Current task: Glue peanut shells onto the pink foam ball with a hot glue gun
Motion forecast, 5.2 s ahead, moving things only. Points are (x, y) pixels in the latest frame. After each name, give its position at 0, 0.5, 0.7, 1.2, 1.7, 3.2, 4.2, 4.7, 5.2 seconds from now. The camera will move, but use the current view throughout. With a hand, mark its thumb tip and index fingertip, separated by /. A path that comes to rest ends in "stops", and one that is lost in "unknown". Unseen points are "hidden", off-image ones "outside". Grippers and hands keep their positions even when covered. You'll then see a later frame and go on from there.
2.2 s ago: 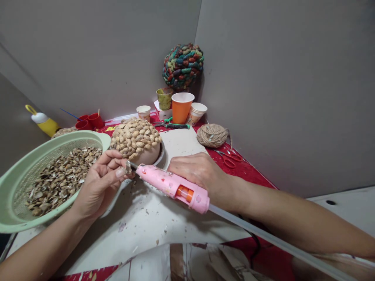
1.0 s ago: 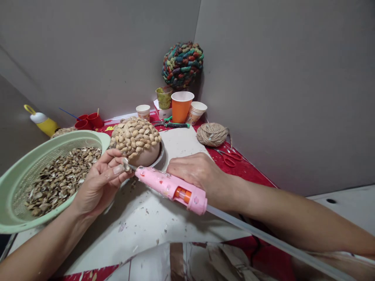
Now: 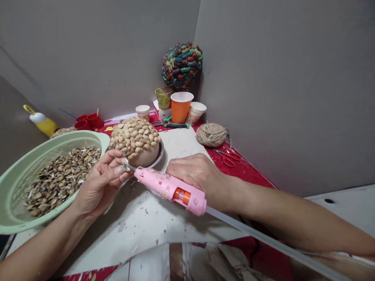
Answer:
pink hot glue gun: (171, 190) (171, 187) (171, 186) (172, 188) (172, 187) (172, 188) (171, 189) (172, 184) (175, 91)
peanut shell: (126, 164) (127, 164) (127, 164) (125, 166) (126, 166) (121, 165) (122, 163) (120, 164) (119, 169)
left hand: (124, 168)/(121, 154) (125, 168)/(122, 155) (124, 169)/(122, 156) (128, 170)/(122, 156) (128, 170)/(119, 155) (121, 167)/(113, 152) (123, 167)/(116, 152) (120, 168)/(114, 152) (118, 172)/(110, 152)
right hand: (167, 181)/(179, 188) (165, 184)/(179, 189) (165, 188)/(177, 188) (168, 190)/(181, 190) (167, 188)/(180, 190) (168, 182)/(184, 189) (169, 183)/(183, 189) (169, 179)/(184, 186) (149, 118)/(141, 89)

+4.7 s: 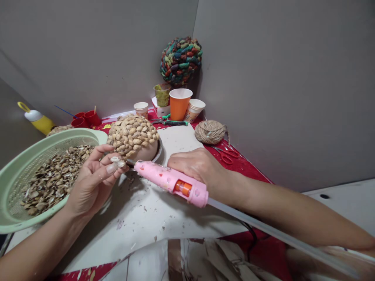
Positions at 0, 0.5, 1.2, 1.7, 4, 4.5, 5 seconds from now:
pink hot glue gun: (171, 181) (173, 85) (142, 104) (145, 103) hidden (144, 106) (143, 107)
peanut shell: (118, 162) (116, 166) (117, 163) (118, 162) hidden (133, 150) hidden
left hand: (117, 166)/(111, 149) (116, 169)/(107, 149) (118, 165)/(107, 149) (119, 165)/(109, 152) (134, 149)/(137, 149) (132, 161)/(131, 142) (133, 154)/(113, 125)
right hand: (168, 176)/(183, 182) (147, 114)/(138, 84) (130, 122)/(126, 102) (130, 116)/(134, 109) unknown

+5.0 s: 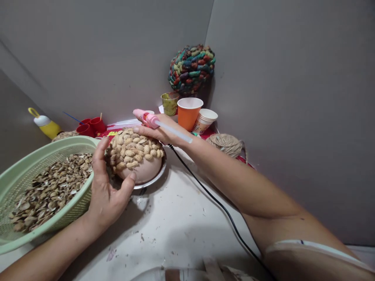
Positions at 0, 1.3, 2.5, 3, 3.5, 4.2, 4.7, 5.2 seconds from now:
pink hot glue gun: (146, 118) (145, 119) (147, 119) (164, 93) (181, 124) (192, 209) (190, 199) (200, 220)
left hand: (130, 171)/(109, 138) (130, 168)/(115, 140) (167, 259)/(191, 243) (169, 272)/(176, 274) (153, 201)/(150, 209) (166, 228)/(159, 239) (168, 222)/(165, 237) (155, 201)/(165, 236)
right hand: (130, 132)/(137, 126) (131, 132)/(132, 121) (130, 129)/(134, 122) (144, 102)/(144, 89) (141, 167)/(152, 160) (157, 229)/(166, 214) (160, 221)/(170, 211) (161, 230)/(172, 225)

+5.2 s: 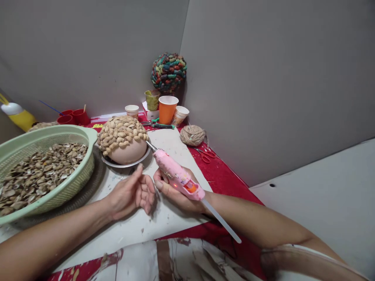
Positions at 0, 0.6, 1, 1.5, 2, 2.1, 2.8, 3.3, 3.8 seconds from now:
pink hot glue gun: (177, 174) (172, 165) (171, 169) (168, 168) (163, 168) (169, 163) (175, 163) (182, 155) (208, 66)
left hand: (146, 168)/(153, 193) (154, 174)/(157, 196) (159, 180)/(159, 202) (159, 179)/(153, 196) (146, 180)/(147, 196) (143, 179)/(146, 191) (135, 175)/(141, 171) (134, 166)/(143, 175) (146, 174)/(154, 189)
right hand: (151, 184)/(158, 183) (151, 179)/(155, 172) (156, 173)/(162, 171) (154, 181)/(160, 176) (156, 180)/(162, 177) (155, 177)/(160, 174) (158, 178)/(153, 167) (161, 167)/(164, 166) (176, 68)/(172, 91)

